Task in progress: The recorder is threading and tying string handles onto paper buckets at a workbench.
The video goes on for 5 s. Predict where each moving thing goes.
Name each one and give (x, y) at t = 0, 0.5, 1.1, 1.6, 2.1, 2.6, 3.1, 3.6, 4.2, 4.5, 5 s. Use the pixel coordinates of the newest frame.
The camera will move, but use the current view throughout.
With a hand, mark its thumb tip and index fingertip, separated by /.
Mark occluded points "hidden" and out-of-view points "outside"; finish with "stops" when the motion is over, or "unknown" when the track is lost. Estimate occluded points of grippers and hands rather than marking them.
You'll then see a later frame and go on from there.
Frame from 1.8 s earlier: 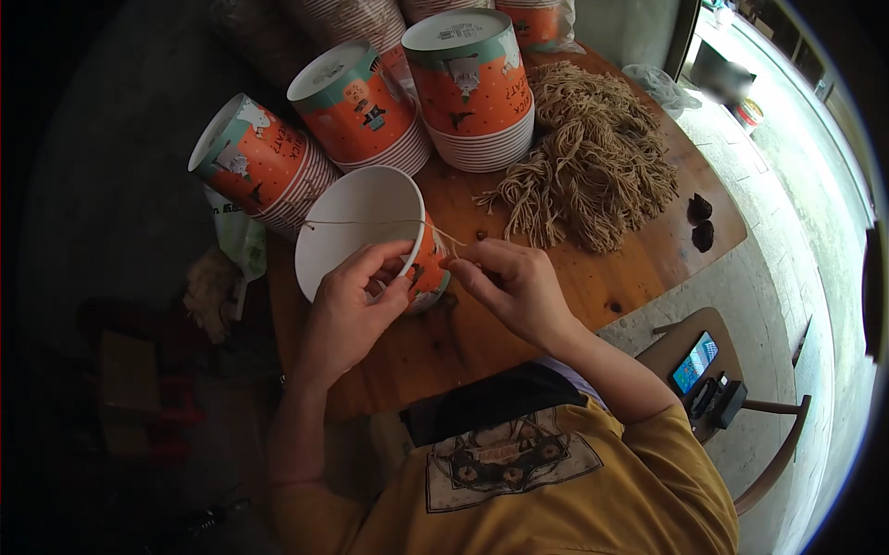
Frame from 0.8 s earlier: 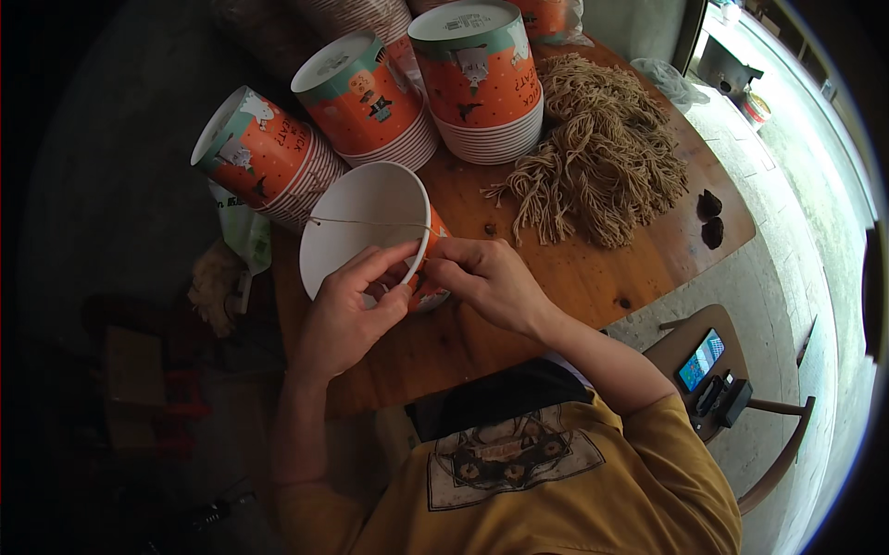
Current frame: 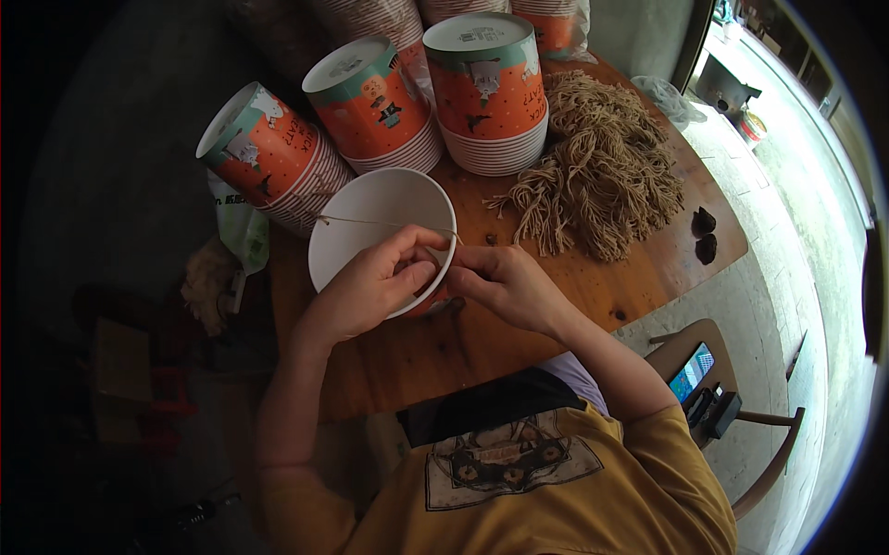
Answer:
tan twine string: (431, 230) (449, 234) (442, 232) (452, 223) (469, 234) (456, 223) (462, 219) stops
left hand: (430, 263)/(437, 260) (424, 252)/(423, 253) (455, 214)/(459, 218) (458, 233)/(470, 238) (455, 227)/(468, 225) (455, 240)/(463, 227) (459, 249)/(464, 212) (459, 254)/(465, 215) (459, 254)/(460, 201) (453, 246)/(478, 186) (452, 254)/(473, 204)
right hand: (452, 276)/(445, 281) (459, 283)/(457, 279) (461, 252)/(464, 240) (458, 194)/(466, 178) (476, 245)/(489, 245) (469, 266)/(473, 258) (487, 238)/(463, 223) (488, 251)/(497, 245) (476, 255)/(483, 239) (473, 251)/(490, 238) (476, 257)/(484, 244)

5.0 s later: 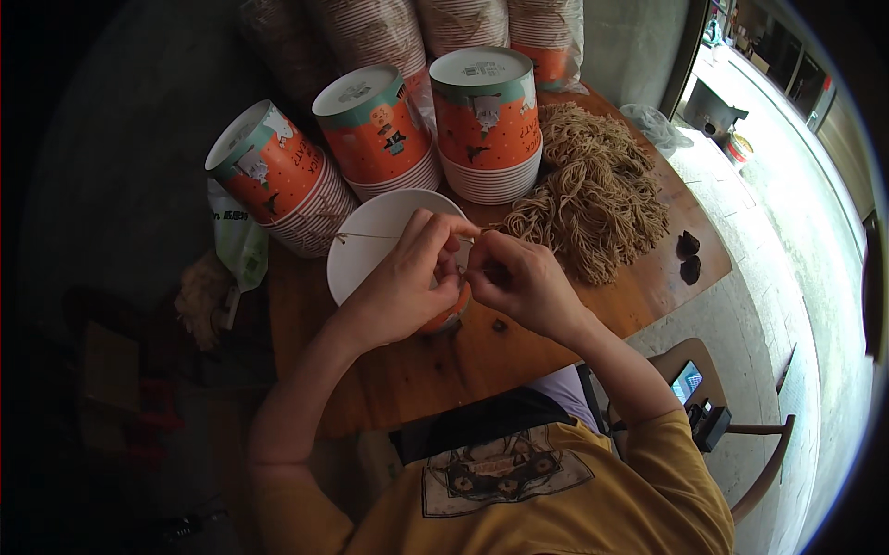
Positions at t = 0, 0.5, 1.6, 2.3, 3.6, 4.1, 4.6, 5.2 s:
tan twine string: (464, 243) (467, 250) (462, 266) (460, 270) (460, 268) (459, 264) (457, 267) (461, 274)
left hand: (452, 277)/(474, 230) (449, 276)/(451, 262) (456, 274)/(456, 265) (456, 272)/(454, 265) (450, 274)/(456, 260) (456, 279)/(448, 270) (451, 282)/(449, 277) (455, 277)/(454, 282)

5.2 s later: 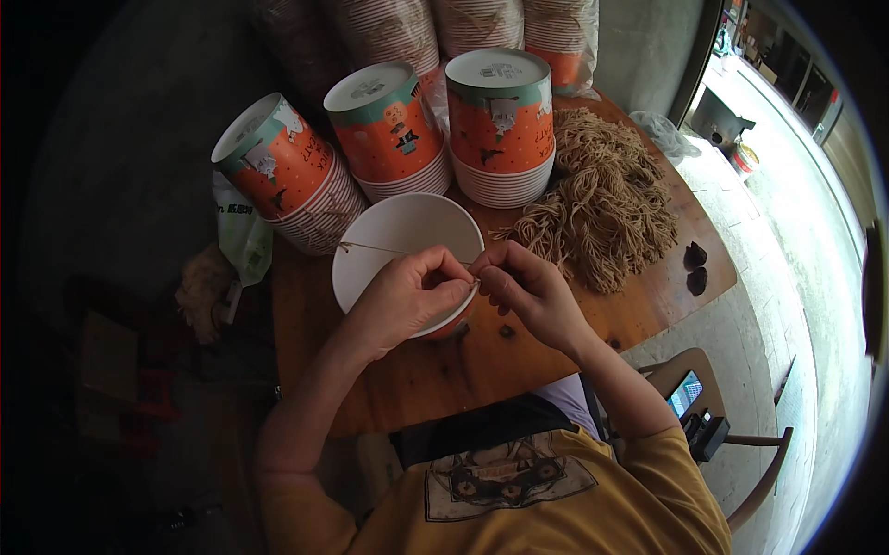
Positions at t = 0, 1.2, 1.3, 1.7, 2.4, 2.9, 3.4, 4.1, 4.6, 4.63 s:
tan twine string: (472, 279) (473, 267) (473, 267) (477, 264) (460, 257) (477, 241) (475, 248) (491, 257) (495, 268) (495, 269)
left hand: (466, 282)/(464, 287) (469, 274)/(462, 267) (468, 273)/(464, 268) (468, 268)/(462, 268) (480, 263)/(485, 269) (483, 263)/(490, 266) (486, 269)/(489, 261) (484, 284)/(475, 246) (484, 293)/(481, 267) (483, 295)/(481, 269)
right hand: (487, 272)/(478, 272) (497, 265)/(487, 262) (497, 264)/(486, 261) (497, 263)/(487, 261) (480, 249)/(472, 240) (500, 278)/(506, 273) (478, 309)/(489, 294) (522, 272)/(517, 258) (507, 284)/(516, 273) (507, 282)/(516, 272)

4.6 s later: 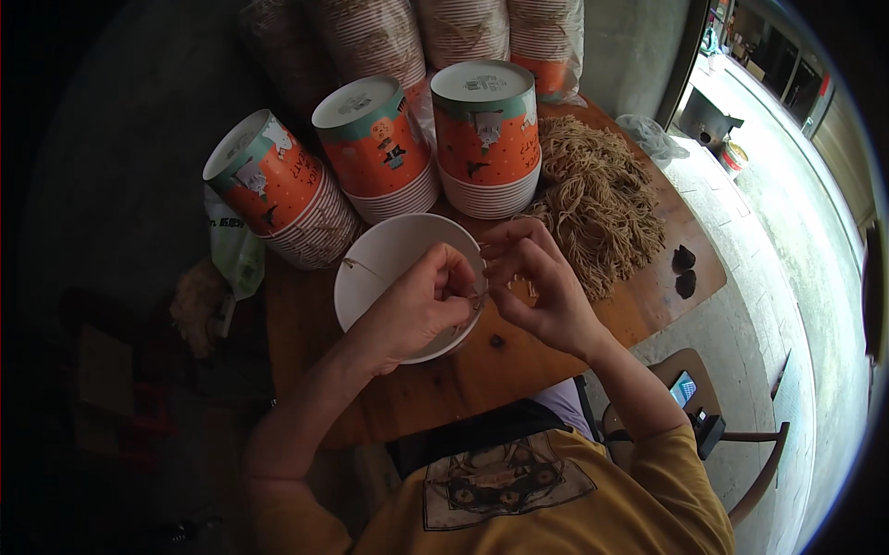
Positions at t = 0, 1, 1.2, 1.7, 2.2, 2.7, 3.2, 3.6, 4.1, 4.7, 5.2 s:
tan twine string: (482, 282) (469, 272) (459, 269) (456, 271) (472, 275) (471, 287) (468, 286) (472, 289) (472, 286) (472, 288) (478, 292)
left hand: (472, 308)/(469, 282) (460, 302)/(457, 271) (442, 294)/(445, 272) (461, 306)/(454, 294) (464, 299)/(463, 285) (468, 290)/(462, 242) (465, 288)/(461, 247) (466, 292)/(464, 252) (465, 308)/(463, 280) (471, 303)/(469, 301) (471, 303)/(472, 299)
right hand: (494, 294)/(503, 284) (477, 309)/(483, 294) (479, 303)/(484, 293) (479, 306)/(484, 293) (485, 305)/(496, 296) (487, 298)/(490, 288) (478, 294)/(478, 292) (487, 297)/(485, 293) (486, 298)/(488, 291) (487, 296)/(485, 292) (500, 303)/(492, 297)

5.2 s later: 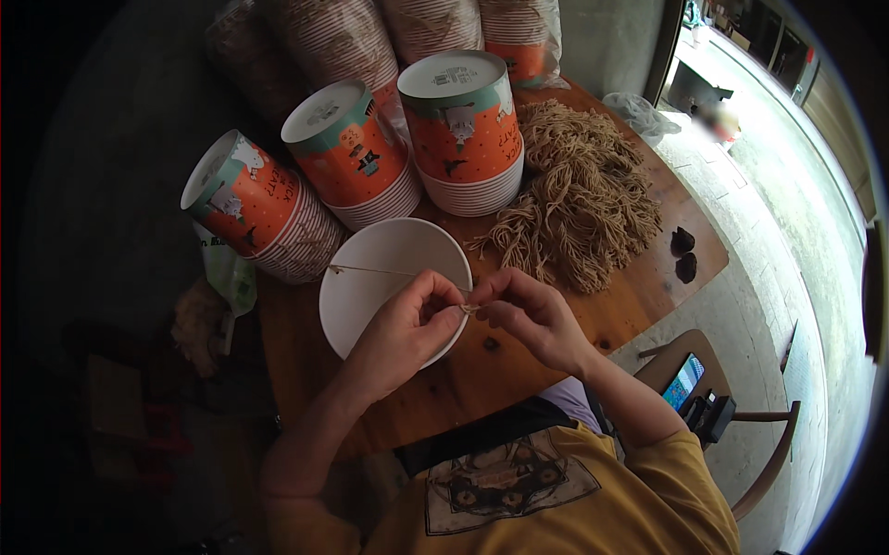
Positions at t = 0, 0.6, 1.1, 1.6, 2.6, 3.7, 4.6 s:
tan twine string: (464, 298) (463, 294) (463, 285) (467, 275) (465, 272) (464, 274) (399, 270)
left hand: (457, 310)/(458, 305) (457, 313)/(456, 305) (457, 318)/(457, 310) (463, 310)/(460, 298) (459, 304)/(459, 297) (458, 296)/(461, 289) (454, 350)/(436, 334)
right hand: (487, 308)/(480, 302) (481, 319)/(483, 312) (487, 317)/(489, 309) (490, 308)/(493, 301) (488, 315)/(491, 295) (471, 315)/(484, 295) (512, 307)/(504, 290)

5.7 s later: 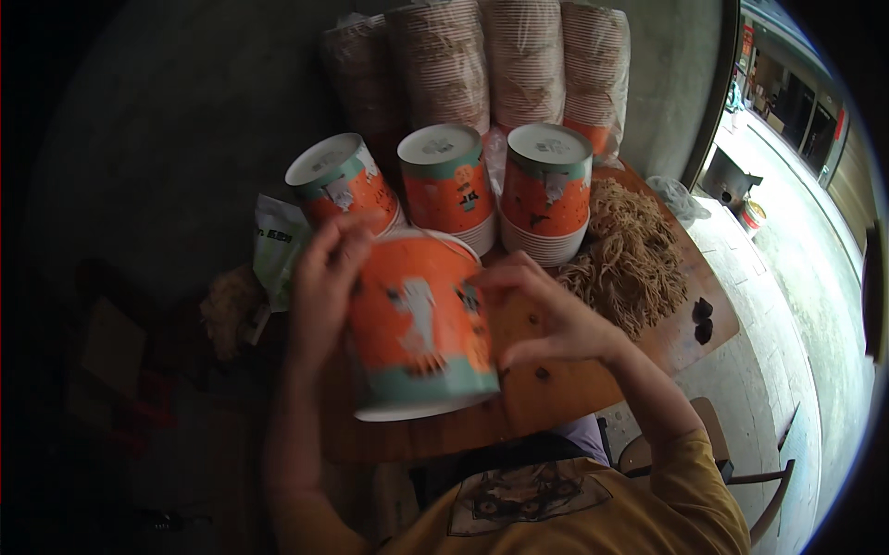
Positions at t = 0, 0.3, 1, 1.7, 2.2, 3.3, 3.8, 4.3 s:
orange and teal paper bucket: (421, 326) (319, 175) (324, 164) (340, 192) stops
orange and teal paper bucket: (447, 180) (447, 180) (443, 186) (436, 142) (461, 253) (477, 294) (475, 293) (489, 291)
tan twine string: hidden hidden hidden hidden hidden hidden (630, 265) (568, 349)
left hand: (365, 234)/(372, 218) (251, 111)/(276, 110) (270, 137)/(248, 123) (310, 153)/(281, 140) (364, 230)/(379, 214) (506, 335)/(496, 329) (507, 341)/(496, 331) (542, 420)/(547, 372)
right hand: (493, 353)/(479, 279) (372, 140)/(377, 127) (389, 154)/(414, 117) (395, 122)/(412, 102) (526, 308)/(523, 239) (650, 261)/(653, 262) (630, 268)/(634, 266) (533, 424)/(534, 415)

